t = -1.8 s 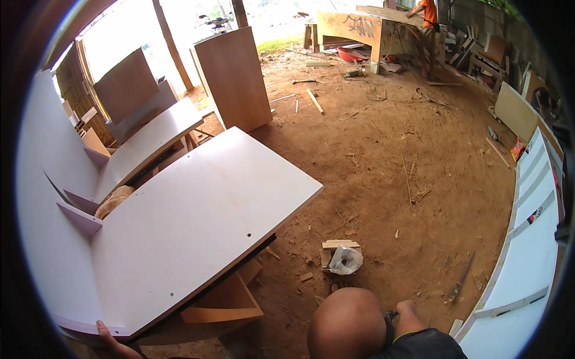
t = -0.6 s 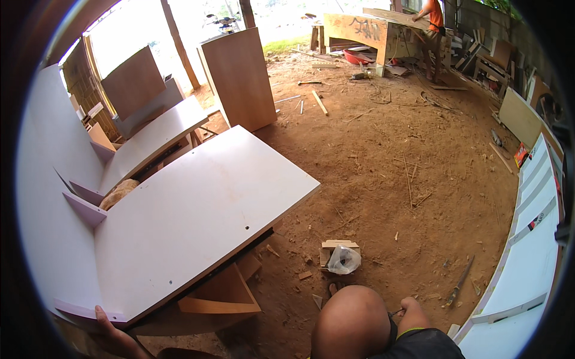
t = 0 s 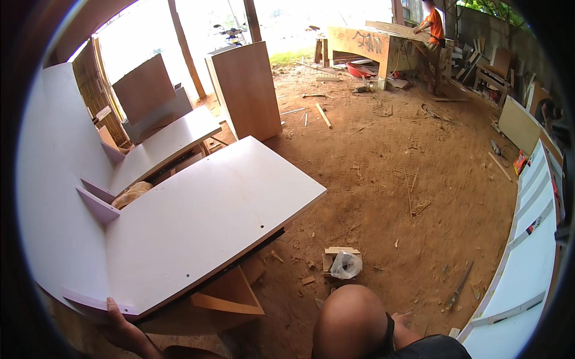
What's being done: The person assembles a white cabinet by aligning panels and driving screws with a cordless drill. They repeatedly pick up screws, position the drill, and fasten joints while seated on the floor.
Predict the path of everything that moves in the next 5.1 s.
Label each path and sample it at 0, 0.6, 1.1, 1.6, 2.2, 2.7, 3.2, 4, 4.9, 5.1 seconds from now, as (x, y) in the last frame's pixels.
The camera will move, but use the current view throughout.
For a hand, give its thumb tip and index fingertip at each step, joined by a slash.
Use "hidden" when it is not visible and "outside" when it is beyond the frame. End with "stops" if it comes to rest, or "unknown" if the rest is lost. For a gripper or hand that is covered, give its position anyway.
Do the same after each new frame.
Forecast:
black and orange cordless drill: hidden (382, 321) (399, 294) (399, 194) (304, 263) (312, 268) (313, 273) (291, 275) (292, 268) (290, 270)
metal screw: hidden hidden hidden (437, 150) (328, 158) (325, 154) (309, 157) (267, 170) (261, 169) (255, 172)
left hand: (105, 300)/(100, 303) (109, 297)/(100, 299) (116, 292)/(99, 297) (119, 301)/(90, 307) (146, 305)/(144, 295) (136, 300)/(139, 299) (140, 303)/(140, 298) (98, 293)/(76, 296) (113, 293)/(94, 295) (110, 290)/(89, 296)
right hand: (399, 313)/(407, 312) (383, 310)/(393, 307) (385, 297)/(397, 293) (377, 209)/(397, 187) (279, 299)/(296, 248) (283, 316)/(299, 254) (291, 313)/(298, 265) (280, 315)/(278, 260) (282, 298)/(274, 258) (280, 303)/(272, 260)

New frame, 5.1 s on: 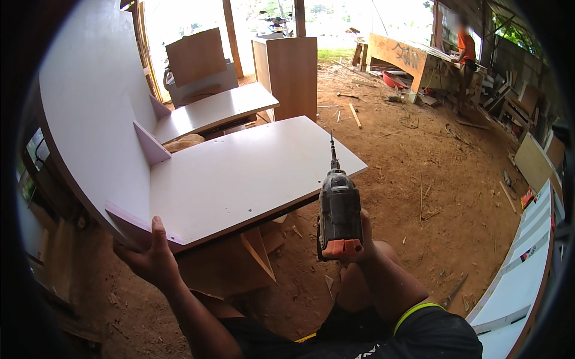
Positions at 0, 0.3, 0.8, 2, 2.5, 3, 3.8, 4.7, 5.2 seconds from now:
black and orange cordless drill: (341, 215) (342, 216) (350, 216) (343, 220) (345, 220) (346, 219) (347, 218) (351, 213) (353, 216)
metal screw: (331, 136) (328, 136) (326, 134) (302, 142) (302, 145) (302, 144) (288, 155) stops
left hand: (153, 220)/(120, 226) (149, 218)/(115, 224) (147, 220)/(119, 225) (134, 216)/(108, 215) (138, 216)/(112, 213) (135, 217)/(119, 218) stops
right hand: (332, 239)/(323, 209) (332, 239)/(325, 213) (332, 225)/(322, 212) (328, 226)/(314, 212) (311, 240)/(318, 198) (313, 242)/(317, 208) (320, 243)/(318, 210) (327, 239)/(326, 207) (330, 245)/(327, 208)

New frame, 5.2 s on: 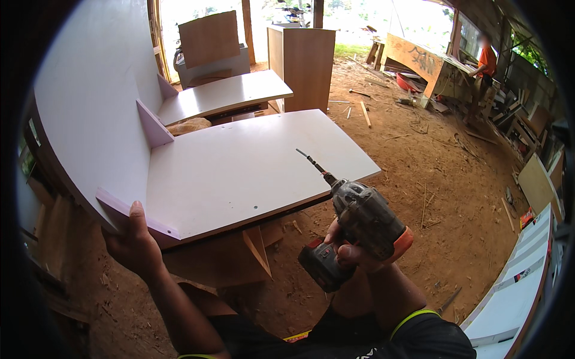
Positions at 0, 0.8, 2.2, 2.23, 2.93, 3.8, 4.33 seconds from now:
black and orange cordless drill: (367, 223) (365, 224) (378, 211) (379, 211) (400, 202) (334, 270) (338, 270)
metal screw: (301, 153) (314, 175) hidden hidden hidden hidden hidden
left hand: (133, 203)/(111, 200) (133, 203)/(111, 200) (319, 161)/(328, 158) (320, 164)/(329, 162) (337, 160)/(336, 155) (240, 274)/(246, 274) (244, 270)/(250, 270)
right hand: (339, 252)/(339, 212) (337, 251)/(337, 210) (350, 232)/(347, 214) (351, 231)/(349, 211) (388, 220)/(379, 195) (342, 305)/(303, 261) (350, 306)/(303, 265)

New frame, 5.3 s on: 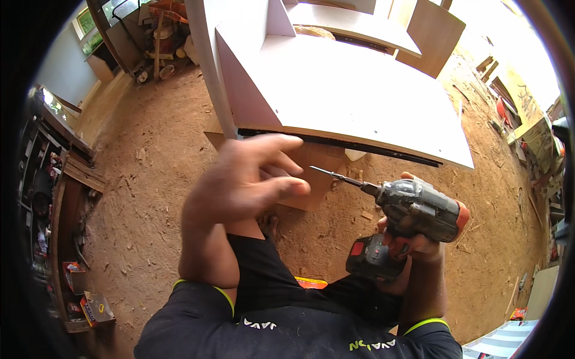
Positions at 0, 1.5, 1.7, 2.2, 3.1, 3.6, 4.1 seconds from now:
black and orange cordless drill: (419, 214) (428, 213) (429, 212) (433, 212) (437, 155) (404, 71) (391, 64)
metal screw: (321, 170) (332, 165) (333, 164) (336, 163) (324, 128) (287, 100) (282, 102)
left hand: (297, 175)/(299, 152) (239, 111)/(204, 90) (252, 92)/(186, 74) (265, 89)/(231, 77) (270, 95)/(229, 78) (268, 99)/(228, 81) (269, 98)/(226, 81)
right hand: (419, 244)/(405, 176) (432, 242)/(419, 176) (431, 242)/(415, 175) (436, 242)/(422, 174) (448, 179)/(419, 143) (392, 78)/(386, 82) (368, 66)/(366, 73)

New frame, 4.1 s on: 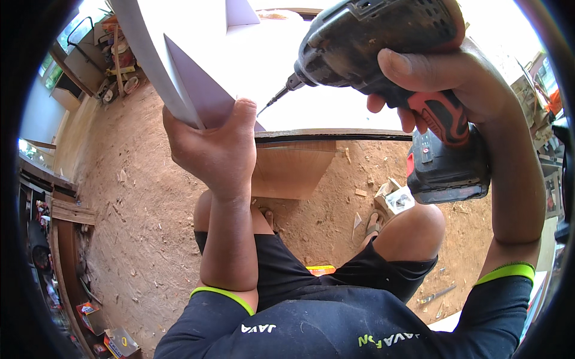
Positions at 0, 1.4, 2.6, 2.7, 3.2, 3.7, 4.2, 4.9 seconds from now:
black and orange cordless drill: (391, 49) (365, 51) (346, 48) (346, 46) (341, 45) (332, 47) (346, 52) (332, 42)
left hand: (242, 100)/(189, 90) (238, 98)/(182, 93) (238, 98)/(180, 94) (238, 98)/(179, 94) (239, 99)/(181, 94) (240, 101)/(181, 94) (226, 67)/(209, 71) (234, 76)/(218, 72)
right hand: (370, 58)/(356, 59) (338, 72)/(352, 79) (301, 53)/(306, 49) (317, 67)/(319, 68) (287, 79)/(285, 68) (276, 78)/(271, 66) (293, 86)/(277, 71) (309, 85)/(276, 70)

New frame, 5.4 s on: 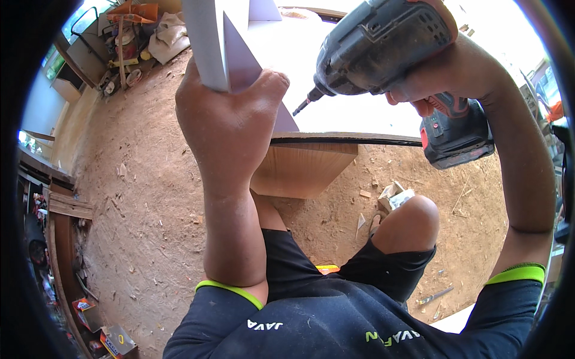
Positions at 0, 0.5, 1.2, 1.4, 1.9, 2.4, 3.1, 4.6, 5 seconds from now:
black and orange cordless drill: (386, 52) (389, 52) (388, 46) (389, 46) (393, 46) (397, 48) (401, 53) (394, 53) (394, 56)
right hand: (372, 90)/(327, 69) (374, 87)/(325, 67) (379, 83)/(327, 65) (391, 85)/(334, 69) (373, 80)/(329, 73) (370, 78)/(326, 69) (414, 70)/(356, 54) (434, 129)/(384, 43) (421, 129)/(374, 55)

